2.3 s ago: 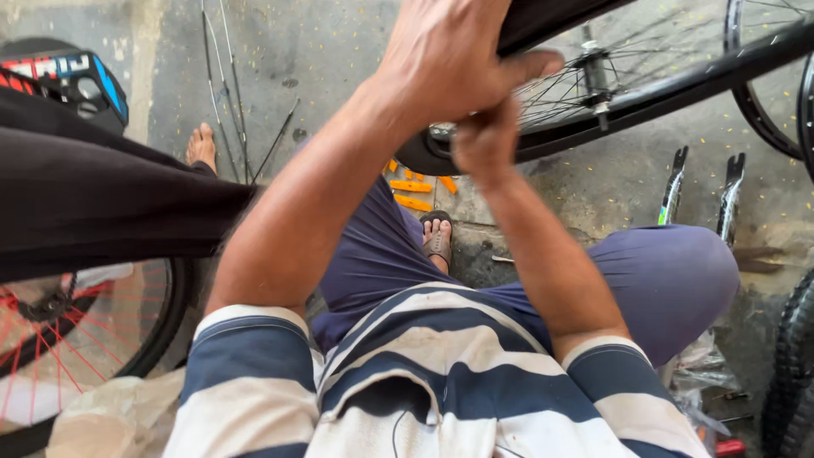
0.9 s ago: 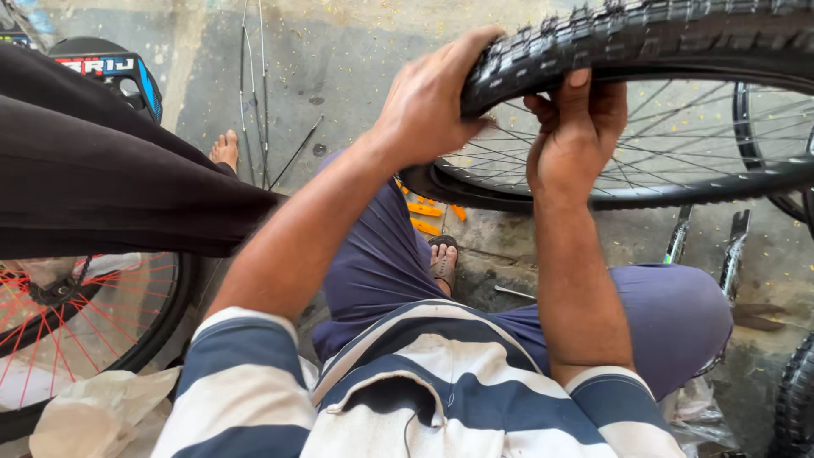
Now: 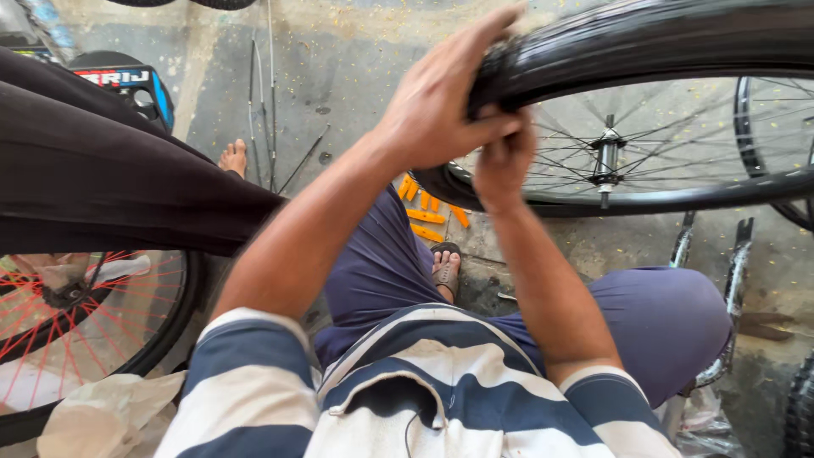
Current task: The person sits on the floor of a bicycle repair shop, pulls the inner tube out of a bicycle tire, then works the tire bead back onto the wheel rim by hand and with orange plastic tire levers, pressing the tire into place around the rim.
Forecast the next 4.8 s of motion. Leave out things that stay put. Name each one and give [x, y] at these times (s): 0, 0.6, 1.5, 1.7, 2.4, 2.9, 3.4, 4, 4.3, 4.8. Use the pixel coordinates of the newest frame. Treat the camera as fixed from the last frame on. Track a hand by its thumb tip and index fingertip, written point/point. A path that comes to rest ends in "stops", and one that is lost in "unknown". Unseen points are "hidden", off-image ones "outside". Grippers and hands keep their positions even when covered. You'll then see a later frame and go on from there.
black spoked bicycle wheel with knobby tire: [608, 155] [595, 148] [605, 138] [604, 129] [623, 150] [593, 148] [590, 136] [595, 137] [606, 139] [604, 146]
left hand: [507, 131]/[509, 22] [479, 103]/[496, 22] [497, 125]/[484, 48] [489, 105]/[479, 45] [514, 120]/[525, 52] [501, 110]/[504, 31] [501, 88]/[503, 2] [495, 87]/[523, 9] [540, 79]/outside [509, 111]/[511, 12]
right hand: [495, 110]/[498, 94] [450, 140]/[454, 126] [525, 102]/[527, 82] [486, 129]/[499, 110] [476, 133]/[478, 132] [534, 90]/[531, 70] [472, 122]/[468, 98] [464, 115]/[469, 97] [485, 105]/[486, 98] [543, 82]/[548, 58]

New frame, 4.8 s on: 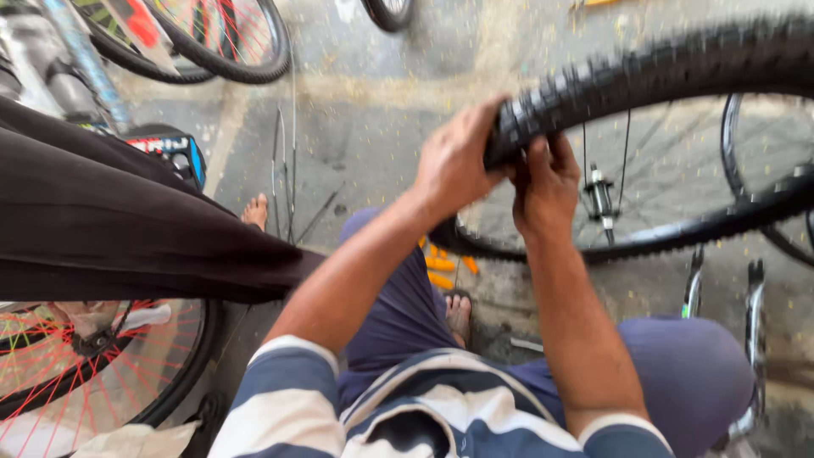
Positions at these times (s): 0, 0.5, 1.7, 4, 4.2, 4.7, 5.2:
black spoked bicycle wheel with knobby tire: [599, 197] [598, 187] [614, 198] hidden [602, 198] [612, 212] [586, 208]
screwdriver with red handle: [532, 346] [532, 346] [532, 346] hidden hidden [615, 261] [523, 215]
left hand: [510, 169]/[506, 90] [501, 150]/[503, 76] [550, 157]/[551, 97] unknown
right hand: [539, 143]/[542, 123] [493, 172]/[473, 165] [529, 175]/[503, 169] [567, 345]/[569, 332] [597, 352]/[596, 342] [629, 285]/[620, 269] [518, 225]/[515, 217]

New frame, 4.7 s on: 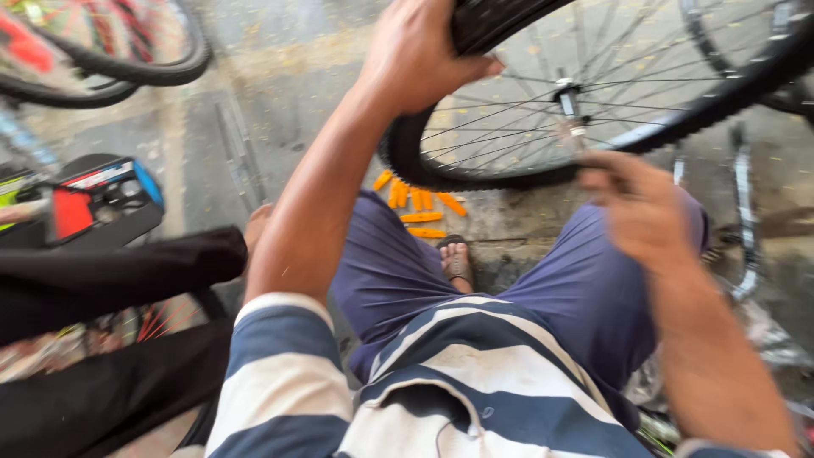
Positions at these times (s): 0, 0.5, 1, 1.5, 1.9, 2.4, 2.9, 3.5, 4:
black spoked bicycle wheel with knobby tire: [570, 107] [547, 109] [549, 104] [554, 102] [556, 103] [567, 107] [557, 105] [573, 98] [582, 98]
screwdriver with red handle: [588, 159] [478, 141] [435, 149] [456, 141] [464, 127] [379, 160] [453, 165] [411, 197] [471, 160]
left hand: [487, 62]/[464, 7] [434, 101]/[407, 21] [434, 97]/[417, 21] [447, 94]/[433, 10] [443, 93]/[433, 11] [457, 99]/[448, 34] [438, 125]/[398, 66] [443, 123]/[423, 88] [461, 119]/[439, 82]
right hand: [604, 179]/[592, 166] [481, 151]/[476, 143] [431, 141]/[429, 145] [458, 143]/[447, 146] [460, 124]/[454, 137] [393, 141]/[394, 143] [446, 165]/[446, 170] [420, 156]/[413, 174] [466, 159]/[461, 163]

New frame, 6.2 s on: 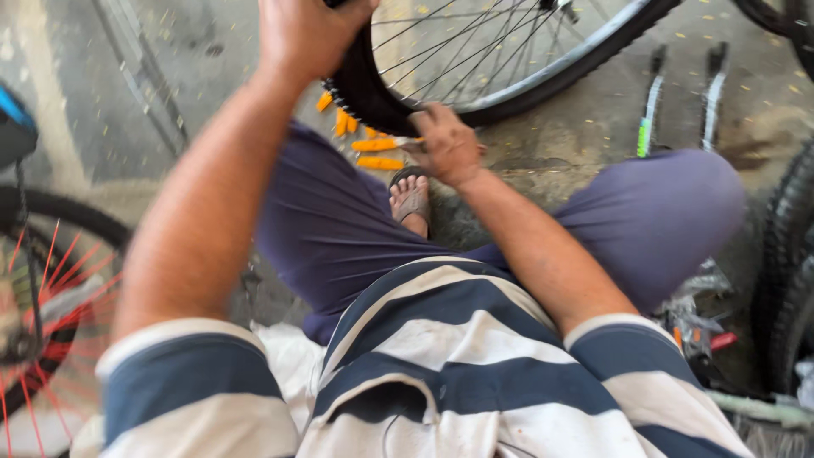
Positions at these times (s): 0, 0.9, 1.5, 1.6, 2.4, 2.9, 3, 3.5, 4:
black spoked bicycle wheel with knobby tire: [553, 6] outside outside outside outside outside [487, 2] [453, 34] [453, 34]
screwdriver with red handle: [439, 144] [530, 152] hidden hidden hidden [485, 194] stops
orange plastic spoke reflector: [324, 100] [324, 100] [324, 100] [324, 100] [325, 84] [343, 94] [360, 87] [436, 135] [428, 121]
right hand: [404, 148]/[414, 109] [493, 152]/[498, 138] [463, 192]/[461, 174] [473, 169]/[467, 154] [446, 155]/[440, 111] [480, 146]/[467, 123] [497, 157]/[485, 140] [451, 152]/[457, 119] [438, 144]/[446, 131]

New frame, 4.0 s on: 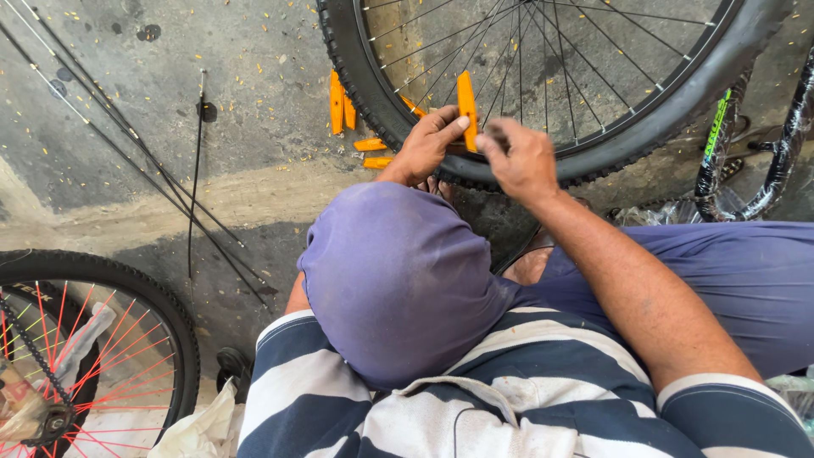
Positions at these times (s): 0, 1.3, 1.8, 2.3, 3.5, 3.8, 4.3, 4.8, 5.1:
orange plastic spoke reflector: [467, 111] [511, 114] [503, 125] [503, 123] [490, 123] stops
small white reflector clip: hidden hidden hidden hidden hidden [349, 155] [389, 149] [437, 142] [466, 166]
left hand: [470, 120]/[481, 118] [441, 189]/[453, 139] [460, 194]/[467, 146] [458, 194]/[466, 146] [455, 187]/[460, 141] [355, 153]/[338, 143] [347, 135]/[345, 133] [433, 144]/[429, 128] [472, 162]/[467, 141]
right hand: [480, 140]/[488, 120] [510, 137]/[525, 122] [506, 135]/[510, 110] [505, 137]/[505, 108] [505, 152]/[514, 95] [537, 128]/[553, 78] [542, 132]/[553, 97] [452, 151]/[448, 127] [474, 163]/[473, 153]

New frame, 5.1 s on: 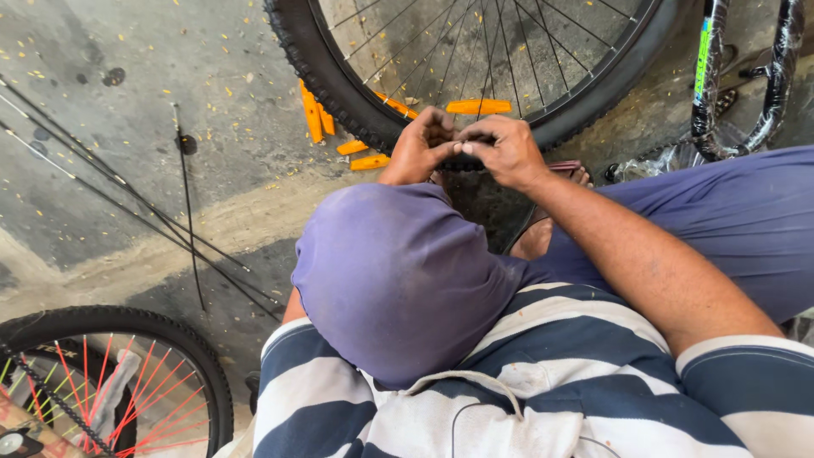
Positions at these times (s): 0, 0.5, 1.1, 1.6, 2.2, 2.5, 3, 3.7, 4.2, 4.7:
orange plastic spoke reflector: [480, 107] [484, 107] [467, 97] [469, 94] [467, 91] [473, 86] [473, 86] [475, 98] stops
small white reflector clip: [458, 148] [510, 112] hidden hidden hidden hidden [480, 79] hidden hidden hidden
left hand: [463, 143]/[454, 122] [468, 128]/[477, 90] [450, 101]/[447, 78] [430, 74]/[430, 69] [425, 73]/[420, 68] [439, 88]/[433, 86] [478, 79]/[485, 76] [469, 120]/[477, 58] [470, 121]/[479, 61] [473, 128]/[478, 66]
right hand: [465, 143]/[462, 133] [504, 104]/[504, 98] [488, 91]/[487, 78] [484, 106]/[482, 91] [487, 102]/[486, 87] [488, 94]/[486, 77] [488, 77]/[490, 65] [490, 108]/[486, 97] [485, 107]/[480, 100] [489, 106]/[496, 88]

